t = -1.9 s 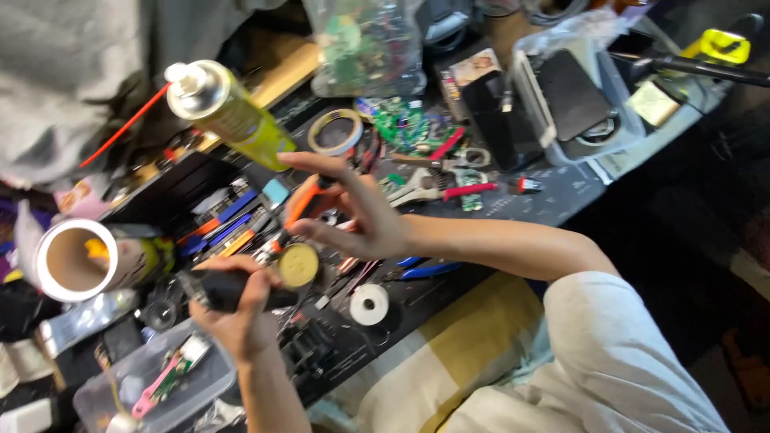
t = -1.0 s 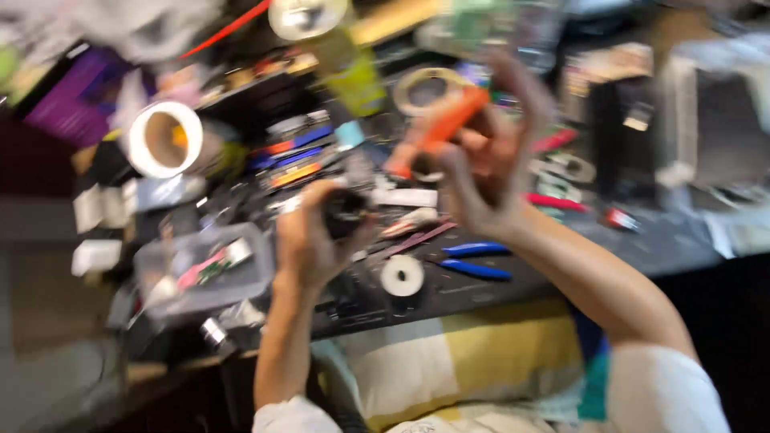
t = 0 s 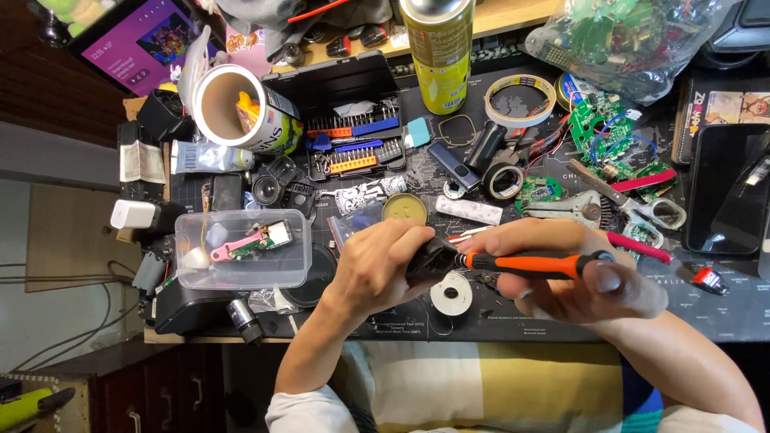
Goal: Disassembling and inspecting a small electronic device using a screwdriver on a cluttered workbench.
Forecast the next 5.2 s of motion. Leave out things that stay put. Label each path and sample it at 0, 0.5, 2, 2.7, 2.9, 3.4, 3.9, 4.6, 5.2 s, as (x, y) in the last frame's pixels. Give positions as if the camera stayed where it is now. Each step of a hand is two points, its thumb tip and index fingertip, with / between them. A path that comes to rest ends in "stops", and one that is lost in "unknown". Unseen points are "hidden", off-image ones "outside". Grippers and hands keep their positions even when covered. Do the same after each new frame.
orange and black screwdriver: (532, 263) (530, 259) (523, 250) (522, 250) (523, 263) (526, 259) (522, 255) (523, 245) (521, 247)
right hand: (591, 268)/(486, 250) (587, 259)/(491, 244) (574, 244)/(486, 240) (564, 243)/(483, 243) (579, 268)/(482, 249) (573, 262)/(489, 248) (567, 270)/(489, 245) (564, 281)/(495, 239) (549, 291)/(494, 241)

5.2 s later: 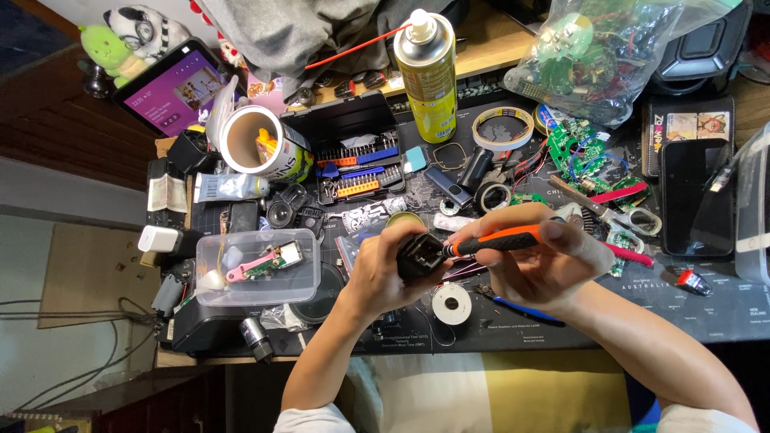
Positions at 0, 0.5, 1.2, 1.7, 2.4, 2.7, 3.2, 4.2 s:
orange and black screwdriver: (500, 239) (503, 246) (501, 248) (501, 251) (499, 255) (499, 255) (492, 263) (498, 274)
right hand: (525, 274)/(479, 238) (521, 283)/(482, 240) (505, 286)/(479, 239) (503, 290)/(485, 244) (499, 291)/(491, 250) (497, 294)/(493, 257) (480, 285)/(483, 253) (489, 290)/(476, 252)

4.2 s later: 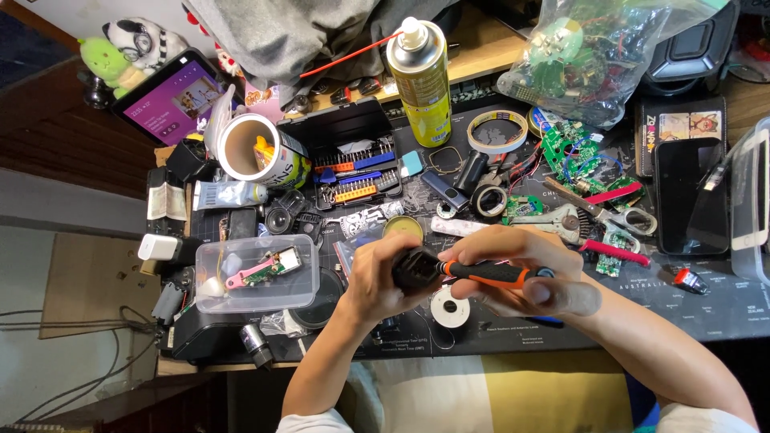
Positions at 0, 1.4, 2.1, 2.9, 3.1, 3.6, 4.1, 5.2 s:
orange and black screwdriver: (491, 274) (535, 327) (503, 310) (496, 291) (500, 287) (499, 282) (495, 268) (492, 262)
right hand: (483, 291)/(470, 253) (507, 354)/(495, 296) (536, 386)/(469, 278) (535, 320)/(454, 266) (510, 302)/(439, 250) (491, 308)/(436, 251) (480, 317)/(440, 255) (455, 312)/(441, 253)

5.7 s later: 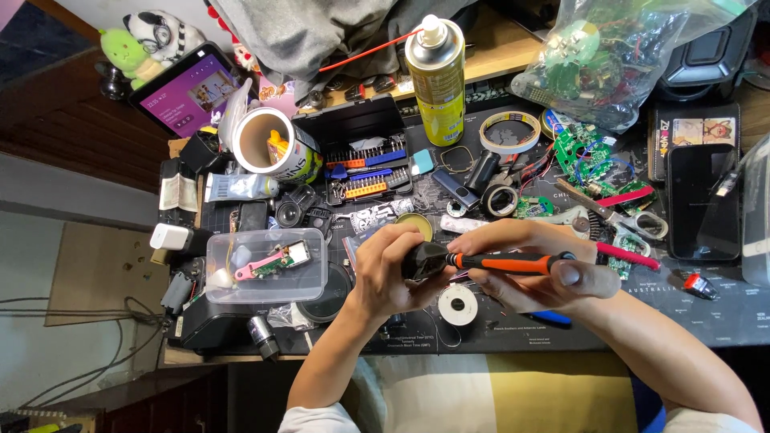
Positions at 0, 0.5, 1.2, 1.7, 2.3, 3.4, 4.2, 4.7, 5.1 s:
black handheld electronic device: (425, 261) (423, 258) (420, 255) (424, 251) (432, 259) (405, 244) (405, 258) (402, 252) (407, 252)
orange and black screwdriver: (508, 262) (504, 254) (498, 239) (499, 243) (500, 262) (479, 241) (477, 259) (471, 257) (481, 258)
left hand: (452, 266)/(424, 238) (452, 263)/(422, 237) (452, 258)/(423, 229) (446, 260)/(425, 231) (455, 267)/(432, 240) (425, 246)/(403, 228) (428, 260)/(402, 240) stops
right hand: (461, 298)/(457, 247) (459, 293)/(460, 249) (449, 276)/(461, 243) (501, 260)/(500, 240) (505, 287)/(524, 260) (483, 261)/(480, 223) (484, 279)/(481, 245) (486, 271)/(475, 249) (492, 274)/(487, 248)

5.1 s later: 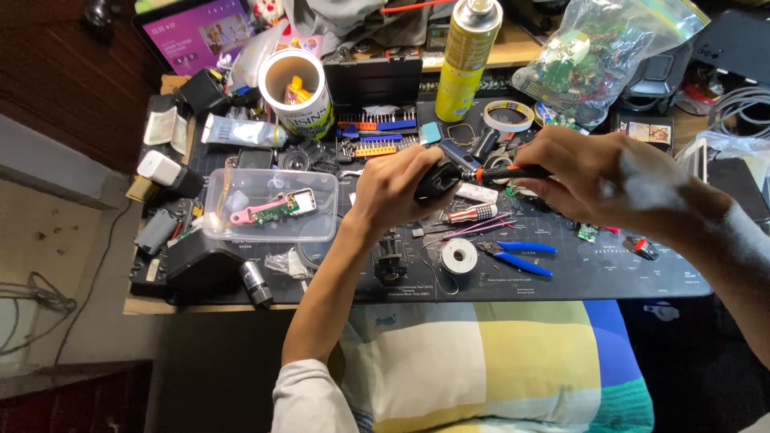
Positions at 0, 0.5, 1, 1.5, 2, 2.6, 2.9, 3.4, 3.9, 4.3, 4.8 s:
orange and black screwdriver: (515, 173) (511, 174) (518, 181) (517, 185) (515, 182) (512, 183) (510, 187) (508, 183) (508, 183) (502, 177) (496, 171)
right hand: (521, 189)/(523, 162) (515, 189)/(526, 163) (515, 204)/(521, 162) (521, 196)/(524, 176) (517, 193)/(532, 172) (517, 192)/(530, 178) (517, 194)/(526, 177) (515, 190)/(526, 181) (513, 189)/(528, 173) (526, 169)/(525, 176) (518, 162)/(524, 173)

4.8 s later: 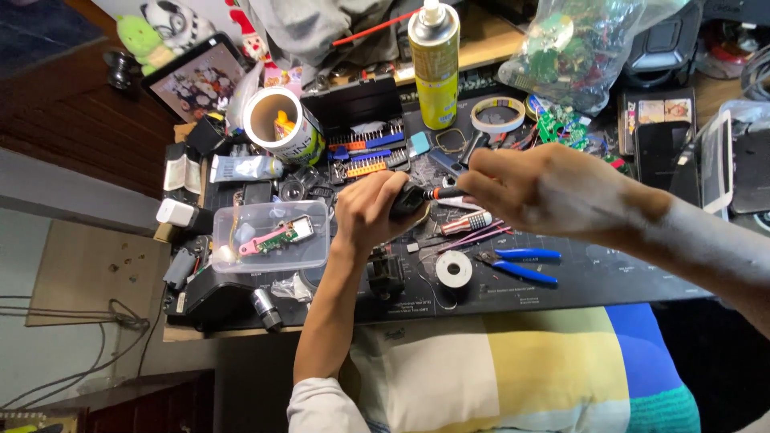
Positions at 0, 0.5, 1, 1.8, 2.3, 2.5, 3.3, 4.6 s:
black handheld electronic device: (408, 200) (404, 198) (402, 198) (407, 203) (406, 203) (405, 202) (409, 205) (370, 159)
orange and black screwdriver: (460, 191) (460, 188) (455, 194) (461, 198) (461, 198) (456, 199) (457, 201) (529, 144)
left hand: (426, 198)/(405, 180) (418, 196)/(405, 177) (420, 195)/(401, 177) (426, 200)/(407, 181) (428, 201)/(406, 181) (427, 204)/(406, 183) (425, 198)/(404, 184) (362, 162)/(372, 128)
right hand: (482, 180)/(488, 191) (469, 191)/(485, 192) (464, 199)/(480, 195) (462, 205)/(487, 192) (463, 204)/(485, 195) (468, 202)/(489, 199) (457, 201)/(505, 201) (528, 141)/(521, 139)

